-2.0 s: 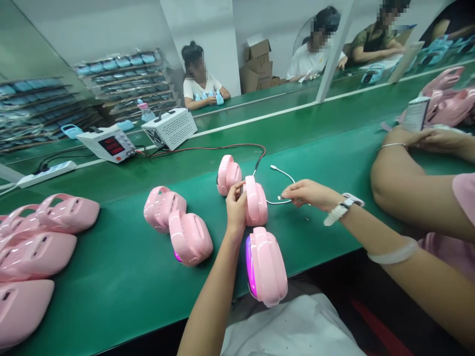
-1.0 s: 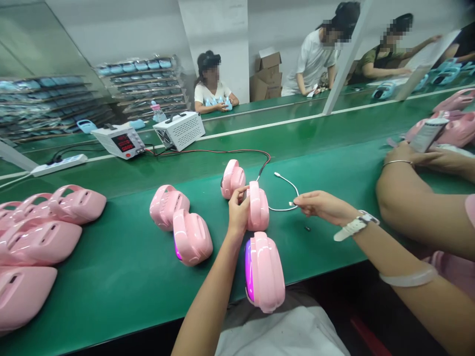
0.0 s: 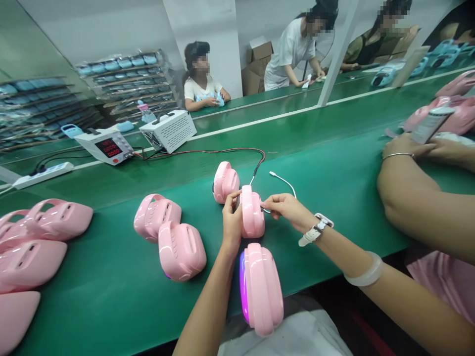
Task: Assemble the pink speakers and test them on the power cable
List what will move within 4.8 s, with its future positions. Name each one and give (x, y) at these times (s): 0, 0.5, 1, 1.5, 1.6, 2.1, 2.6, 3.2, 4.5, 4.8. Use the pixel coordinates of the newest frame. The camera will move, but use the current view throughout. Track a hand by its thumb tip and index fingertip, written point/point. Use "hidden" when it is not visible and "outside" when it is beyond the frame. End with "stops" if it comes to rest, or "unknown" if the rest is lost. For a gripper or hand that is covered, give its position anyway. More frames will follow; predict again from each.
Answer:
small silver USB drive: (262, 205) hidden hidden hidden hidden hidden hidden (262, 208) (263, 208) (274, 210)

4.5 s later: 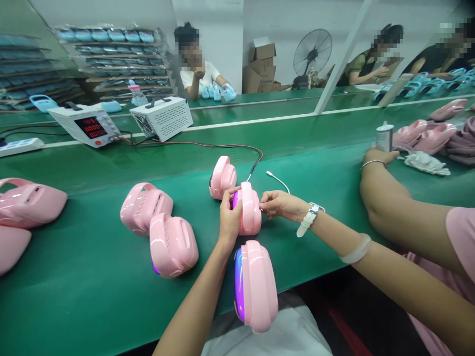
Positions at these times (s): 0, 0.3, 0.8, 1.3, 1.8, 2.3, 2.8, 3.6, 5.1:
small silver USB drive: (260, 206) (271, 209) (286, 213) (300, 218) hidden hidden hidden hidden hidden
left hand: (244, 197)/(241, 191) (243, 196)/(241, 190) (241, 196)/(238, 190) (241, 200)/(239, 190) (240, 202)/(207, 184) stops
right hand: (255, 209)/(264, 206) (255, 210)/(263, 203) (254, 206)/(258, 205) (303, 227)/(312, 226) (234, 174)/(230, 165) (231, 179)/(229, 166) (228, 180)/(228, 168) (227, 175)/(231, 180) (293, 219)/(311, 222)

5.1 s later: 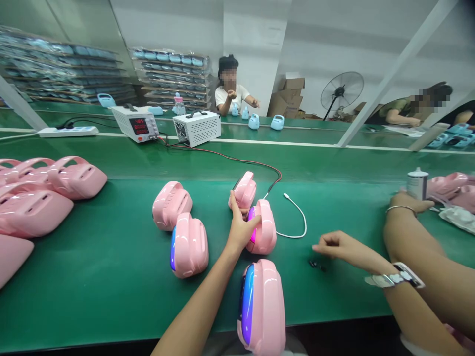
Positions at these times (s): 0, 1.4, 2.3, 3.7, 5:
left hand: (258, 215)/(229, 195) (260, 218)/(229, 197) (260, 218)/(230, 196) (260, 217)/(230, 195) (120, 186)/(104, 157)
right hand: (310, 248)/(328, 255) (241, 183)/(247, 180) (240, 178)/(241, 181) (245, 185)/(247, 180) (257, 216)/(261, 205)

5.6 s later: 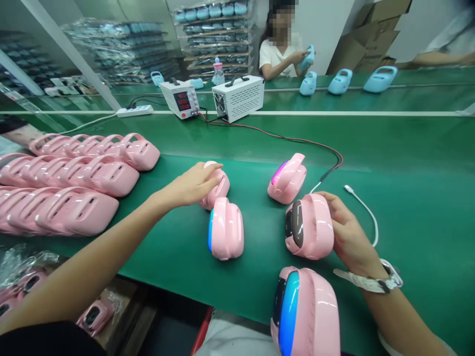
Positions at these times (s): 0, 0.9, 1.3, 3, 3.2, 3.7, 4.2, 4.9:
pink speaker with handle: (215, 186) (204, 186) (205, 185) (212, 187) stops
small black USB drive: hidden hidden hidden hidden hidden (225, 189) (285, 229) (390, 297)
left hand: (217, 173)/(218, 161) (206, 179)/(206, 168) (208, 178)/(207, 167) (213, 179)/(216, 170) stops
right hand: (310, 211)/(313, 197) (311, 210)/(312, 196) (311, 211)/(312, 195) (239, 198)/(233, 201) (221, 188)/(224, 191) (229, 190)/(230, 195) unknown

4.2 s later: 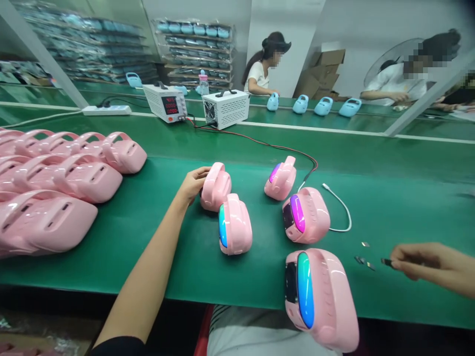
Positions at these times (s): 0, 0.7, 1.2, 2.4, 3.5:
small black USB drive: (288, 220) (369, 268) (364, 265) hidden (373, 263)
left hand: (216, 180)/(217, 172) (215, 181)/(217, 174) (213, 172)/(211, 168) (233, 238)/(234, 223) (185, 170)/(207, 174)

